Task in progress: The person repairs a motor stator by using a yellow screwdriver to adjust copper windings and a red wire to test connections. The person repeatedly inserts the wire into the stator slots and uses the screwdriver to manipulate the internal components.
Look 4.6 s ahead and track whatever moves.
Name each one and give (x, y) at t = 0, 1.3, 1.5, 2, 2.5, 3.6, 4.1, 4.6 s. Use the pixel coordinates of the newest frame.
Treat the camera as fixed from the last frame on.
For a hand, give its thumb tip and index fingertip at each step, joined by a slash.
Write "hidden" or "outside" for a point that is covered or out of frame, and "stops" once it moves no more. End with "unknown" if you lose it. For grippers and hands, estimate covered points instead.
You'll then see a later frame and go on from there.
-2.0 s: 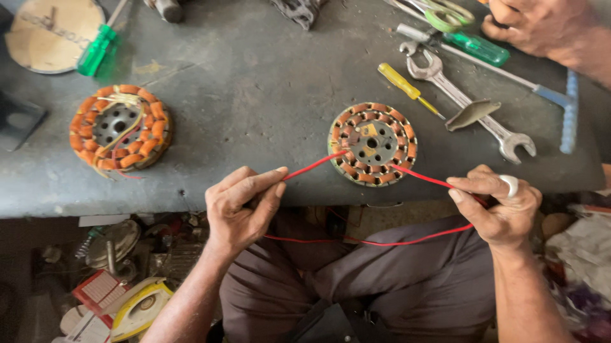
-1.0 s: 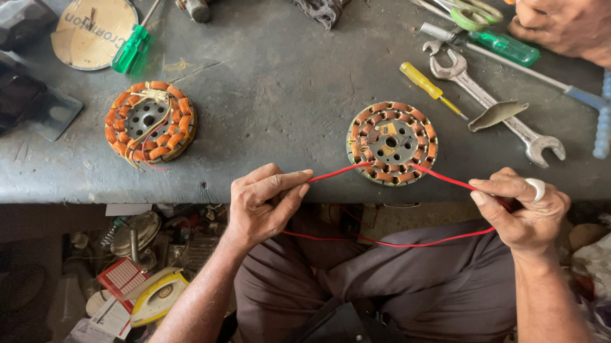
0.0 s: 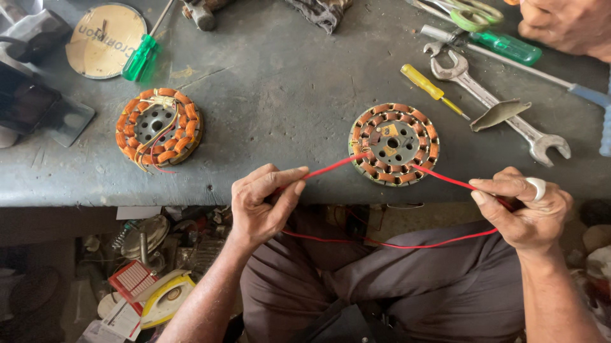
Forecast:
left hand: (300, 181)/(302, 169) (303, 184)/(306, 171) (304, 184)/(307, 170) (306, 186)/(309, 171) (305, 184)/(308, 170) (302, 178)/(304, 164) (299, 172)/(299, 158) (297, 172)/(296, 158)
right hand: (476, 189)/(480, 184) (476, 190)/(479, 184) (476, 191)/(479, 184) (477, 190)/(480, 185) (471, 187)/(474, 178) (492, 186)/(494, 184) (477, 190)/(479, 184) (479, 189)/(481, 186)

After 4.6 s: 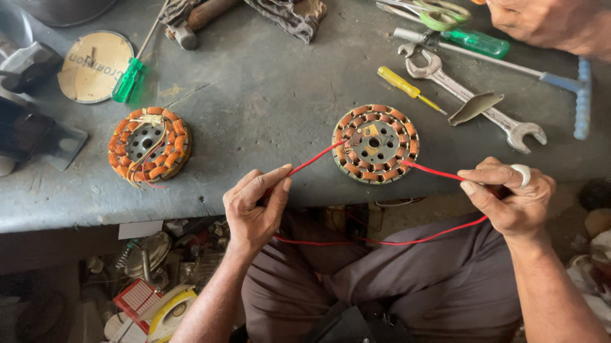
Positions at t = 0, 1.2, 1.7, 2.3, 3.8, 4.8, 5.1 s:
red test wire: (380, 242) (386, 252) (384, 238) (382, 239) (394, 250) (383, 234) (383, 232)
right hand: (465, 182)/(467, 179) (473, 191)/(473, 184) (468, 184)/(469, 177) (465, 180)/(466, 172) (472, 182)/(472, 179) (482, 172)/(484, 168) (482, 173)/(483, 169)

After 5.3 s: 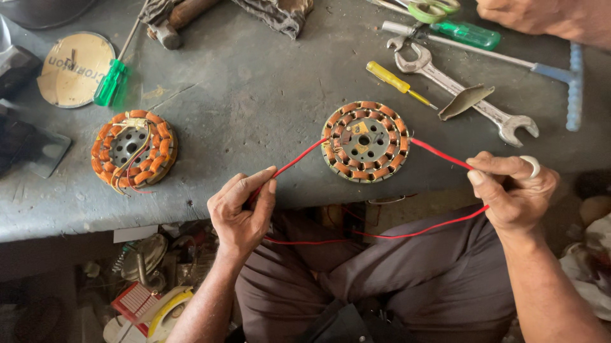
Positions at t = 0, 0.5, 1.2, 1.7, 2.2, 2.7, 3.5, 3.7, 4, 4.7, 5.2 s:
left hand: (272, 179)/(269, 166) (271, 180)/(268, 167) (286, 193)/(286, 181) (284, 191)/(285, 179) (284, 192)/(285, 179) (284, 193)/(285, 181) (284, 193)/(285, 180) (284, 192)/(285, 180) (284, 194)/(286, 181) (274, 181)/(273, 168) (271, 182)/(271, 170)
right hand: (473, 172)/(474, 167) (449, 181)/(450, 173) (448, 180)/(448, 171) (449, 183)/(449, 173) (459, 175)/(459, 167) (456, 173)/(456, 164) (461, 167)/(460, 159) (458, 169)/(457, 163) (457, 170)/(457, 162) (459, 170)/(459, 163) (462, 170)/(462, 163)

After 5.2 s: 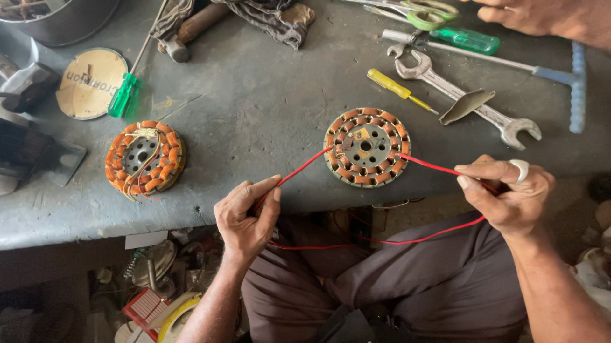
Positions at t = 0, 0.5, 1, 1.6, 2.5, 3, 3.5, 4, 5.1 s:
left hand: (276, 188)/(275, 176) (275, 188)/(275, 176) (276, 188)/(274, 177) (275, 188)/(274, 177) (280, 190)/(280, 180) stops
right hand: (463, 176)/(463, 169) (458, 176)/(456, 169) (461, 177)/(461, 168) (456, 179)/(455, 172) (448, 180)/(448, 173) (450, 179)/(450, 172) (447, 179)/(447, 173) stops

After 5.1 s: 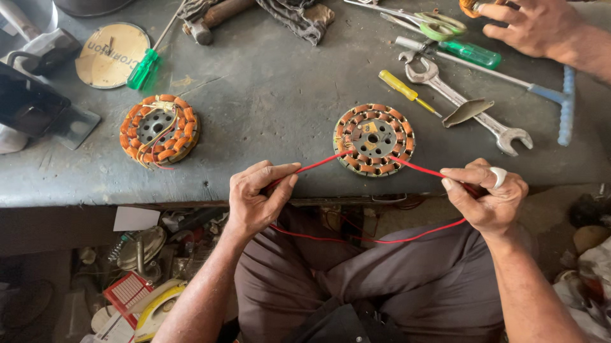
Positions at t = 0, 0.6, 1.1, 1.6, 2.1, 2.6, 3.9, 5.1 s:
red test wire: (372, 241) (372, 242) (364, 269) (293, 266) (209, 290) (238, 277) (278, 240) (278, 240)
folded sandpaper strip: (468, 111) (468, 111) (468, 111) (468, 111) (468, 111) (468, 111) hidden (450, 73)
left hand: (293, 175)/(296, 165) (294, 175)/(296, 164) (299, 232)/(308, 217) (283, 321)/(301, 302) (94, 319)/(105, 308) (151, 274)/(159, 265) (372, 103)/(359, 94) (383, 87)/(379, 92)
right hand: (447, 178)/(448, 171) (448, 177)/(449, 170) (428, 213)/(424, 201) (292, 323)/(307, 312) (267, 331)/(262, 314) (245, 302)/(239, 294) (420, 94)/(417, 80) (457, 57)/(459, 41)

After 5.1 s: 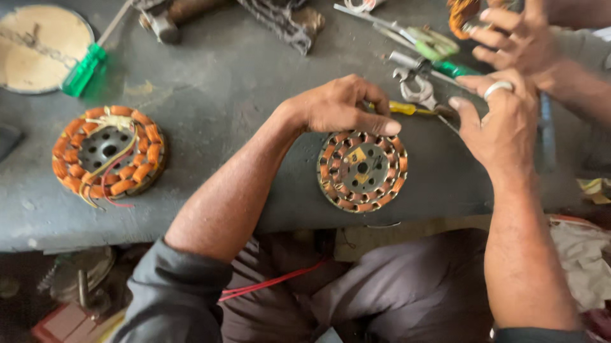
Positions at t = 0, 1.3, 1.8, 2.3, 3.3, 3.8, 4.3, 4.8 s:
yellow screwdriver: (406, 109) (434, 228) (428, 223) (479, 198) (408, 130) stops
folded sandpaper strip: (447, 116) (435, 116) (435, 116) (424, 144) (402, 198) (376, 183) (372, 186) (380, 187)
left hand: (395, 132)/(382, 129) (389, 139)/(378, 141) (386, 138)/(373, 141) (376, 133)/(369, 132) (377, 138)/(365, 127) stops
right hand: (458, 104)/(463, 90) (394, 207)/(406, 206) (388, 206)/(400, 207) (429, 179)/(447, 170) (396, 192)/(400, 184) (376, 186)/(383, 186) (375, 183)/(385, 182) (376, 188)/(383, 188)

